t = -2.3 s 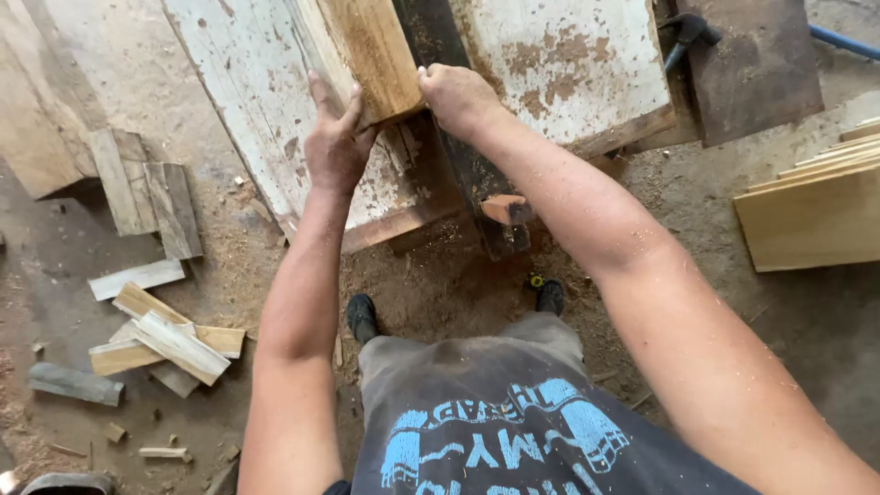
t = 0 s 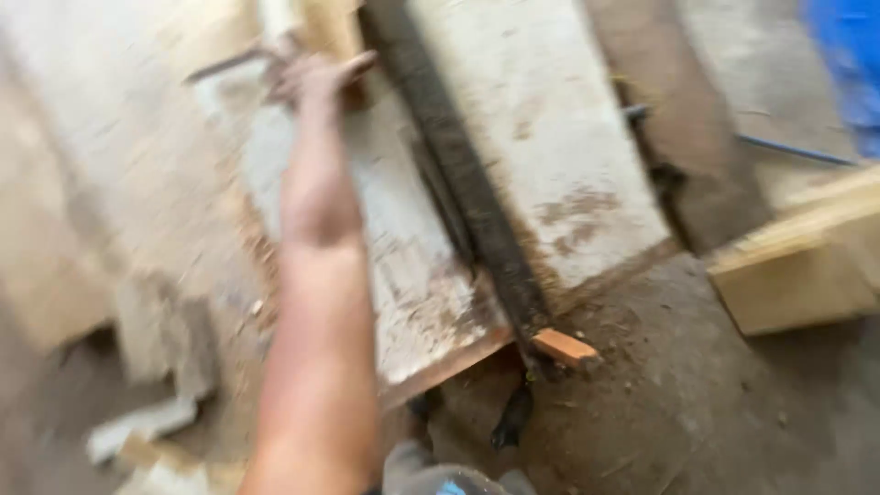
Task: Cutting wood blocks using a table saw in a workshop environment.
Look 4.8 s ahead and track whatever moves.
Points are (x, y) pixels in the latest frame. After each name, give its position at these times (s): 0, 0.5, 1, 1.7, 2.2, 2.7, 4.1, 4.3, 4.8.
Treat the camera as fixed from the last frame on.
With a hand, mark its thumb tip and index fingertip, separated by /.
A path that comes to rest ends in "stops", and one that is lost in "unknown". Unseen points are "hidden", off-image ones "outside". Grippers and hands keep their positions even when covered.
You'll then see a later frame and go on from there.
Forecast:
thick wood block: (316, 28) (304, 177) (430, 456) (537, 430) (445, 458) (464, 437) (423, 347) (420, 330) (411, 297)
thin wood slice: hidden hidden hidden (603, 434) (506, 436) (508, 420) (474, 344) (465, 327) (456, 301)
left hand: (365, 57)/(271, 24) (385, 279)/(289, 257) outside outside (442, 463)/(372, 410) outside (459, 459)/(461, 419) (455, 431)/(452, 399) (408, 364)/(422, 331)

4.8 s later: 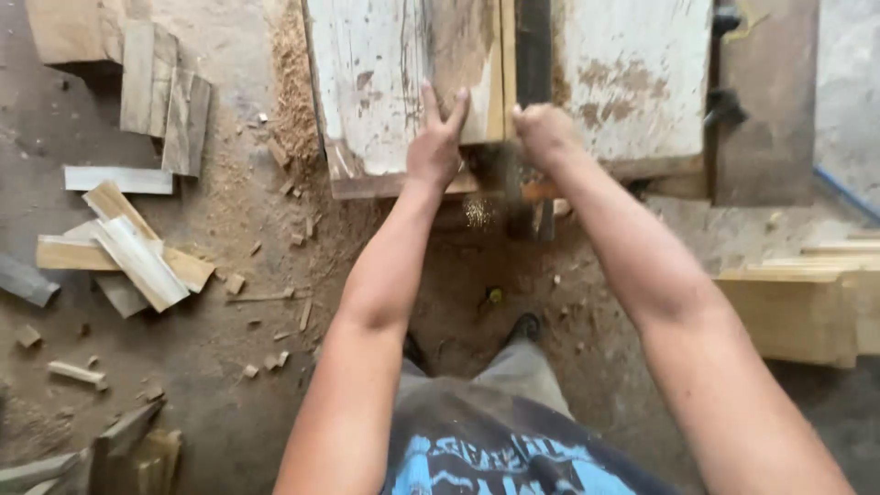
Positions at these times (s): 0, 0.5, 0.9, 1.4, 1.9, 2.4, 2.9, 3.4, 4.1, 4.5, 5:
thick wood block: (465, 58) (465, 26) outside outside (393, 36) (362, 166) stops
thin wood slice: (509, 58) (505, 32) outside outside outside (349, 126) (384, 374) (249, 300) (217, 225) stops
left hand: (436, 114)/(466, 73) (434, 103)/(464, 54) (420, 45)/outside (481, 34)/outside (424, 163)/(375, 103) (336, 246)/(324, 216) (359, 393)/(364, 387) (210, 367)/(214, 361) (144, 482)/outside (41, 449)/outside (28, 459)/outside
right hand: (516, 117)/(521, 113) (512, 100)/(514, 86) (510, 23)/(512, 20) outside outside (431, 212)/(413, 182) (553, 319)/(551, 306) (545, 325)/(544, 315) (532, 283)/(531, 276) unknown

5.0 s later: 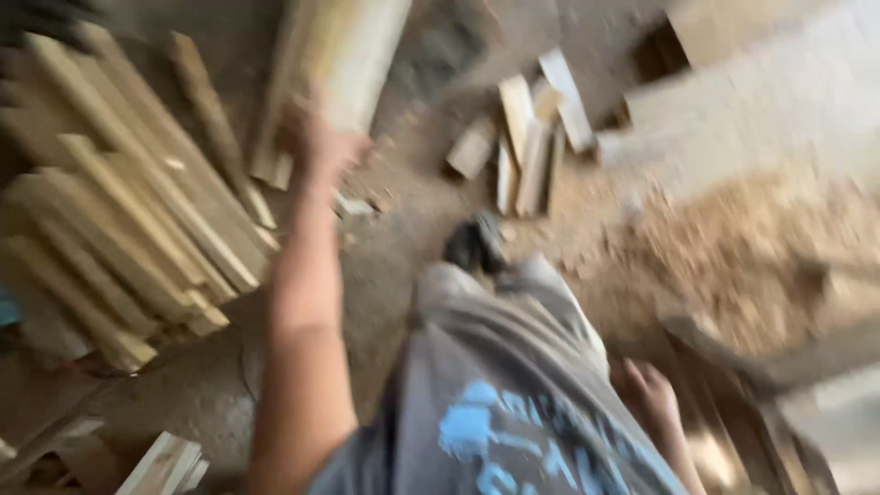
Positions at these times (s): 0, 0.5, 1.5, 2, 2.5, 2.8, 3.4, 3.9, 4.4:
thick wood block: (824, 436) (824, 436) (824, 436) (824, 436) (824, 436) (824, 436) (850, 455) outside (766, 465)
left hand: (354, 139)/(294, 78) (366, 151)/(314, 95) (500, 285)/(503, 236) (502, 299)/(500, 254) (428, 184)/(428, 176) (611, 321)/(610, 297) (746, 423)/(770, 360) (787, 478)/(737, 427) (636, 464)/(705, 451)
right hand: (631, 369)/(623, 372) (570, 412)/(568, 413) (553, 446)/(550, 444) (592, 439)/(585, 436) (534, 450)/(532, 450) (550, 450)/(545, 451) outside outside (678, 457)/(663, 428)

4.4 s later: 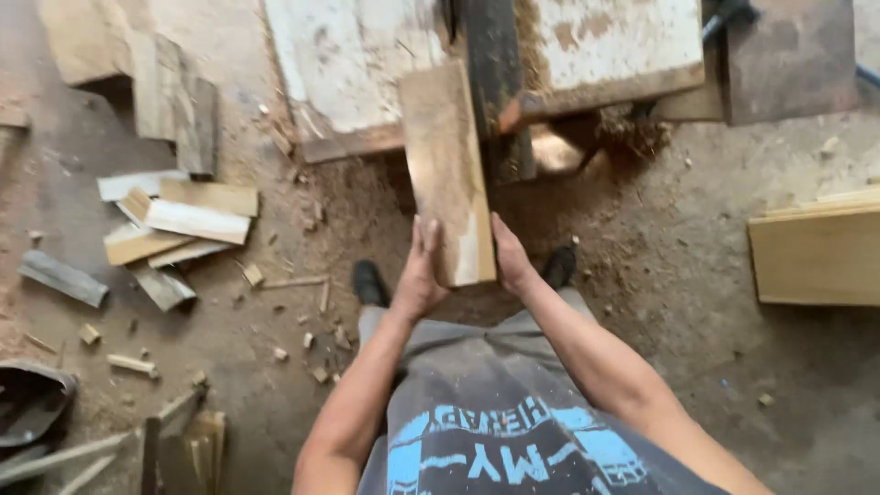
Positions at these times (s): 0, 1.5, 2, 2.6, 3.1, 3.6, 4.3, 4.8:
thick wood block: (447, 172) (444, 162) (438, 163) (429, 159) (421, 154) (423, 146) (421, 142) (424, 134)
left hand: (468, 288)/(441, 224) (458, 274)/(449, 211) (457, 268)/(448, 209) (457, 268)/(447, 208) (453, 261)/(435, 208) (441, 254)/(418, 207) (453, 262)/(418, 199) (449, 254)/(417, 191)
right hand: (500, 219)/(474, 219) (500, 266)/(493, 215) (499, 262)/(499, 217) (495, 261)/(504, 214) (498, 262)/(504, 210) (498, 251)/(503, 202) (500, 243)/(502, 197) (508, 230)/(500, 190)

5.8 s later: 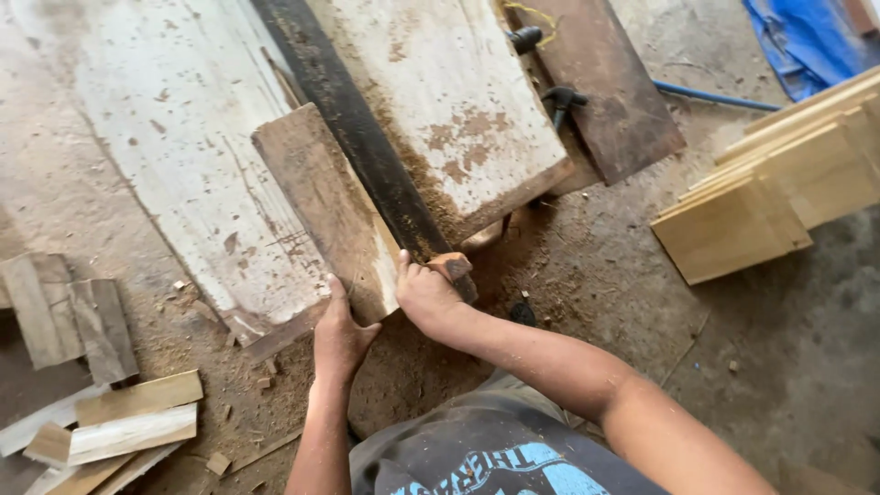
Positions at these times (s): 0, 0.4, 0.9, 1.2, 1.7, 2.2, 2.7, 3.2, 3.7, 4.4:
thick wood block: (330, 213) (330, 217) (339, 209) (337, 205) (335, 201) (331, 199) (331, 193) (332, 195) (330, 185) (329, 169)
left hand: (378, 323)/(326, 271) (371, 318)/(319, 270) (373, 319)/(317, 271) (377, 320)/(321, 269) (376, 316)/(317, 266) (374, 315)/(316, 263) (374, 311)/(315, 261) (374, 316)/(314, 263) (364, 310)/(311, 258) (360, 295)/(342, 255)
right hand: (416, 283)/(405, 251) (412, 278)/(400, 248) (416, 277)/(404, 245) (417, 277)/(405, 243) (416, 277)/(402, 242) (415, 276)/(400, 239) (416, 274)/(399, 236) (415, 274)/(398, 237) (409, 268)/(399, 232) (405, 251)/(399, 225)

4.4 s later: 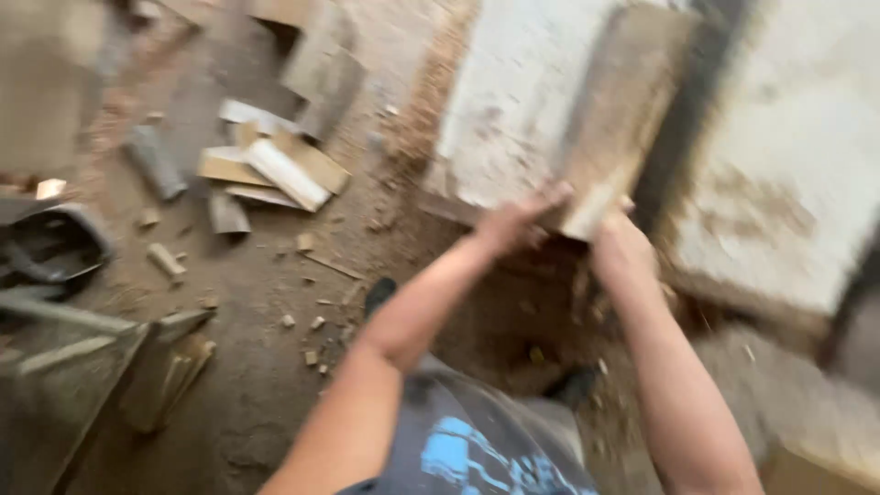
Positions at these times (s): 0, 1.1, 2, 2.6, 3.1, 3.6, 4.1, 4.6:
thick wood block: (626, 117) (590, 155) (594, 152) stops
left hand: (539, 233)/(567, 191) (542, 216)/(571, 168) (550, 194)/(568, 168) (555, 189)/(573, 164) (564, 189)/(575, 160) (548, 183)/(575, 157) (557, 177)/(577, 155) (564, 173)/(582, 152)
right hand: (609, 233)/(625, 209) (620, 230)/(630, 180) (630, 209)/(643, 171) (627, 199)/(643, 157) (627, 198)/(643, 154) (630, 195)/(645, 152) (626, 198)/(646, 151) (629, 192)/(642, 162)

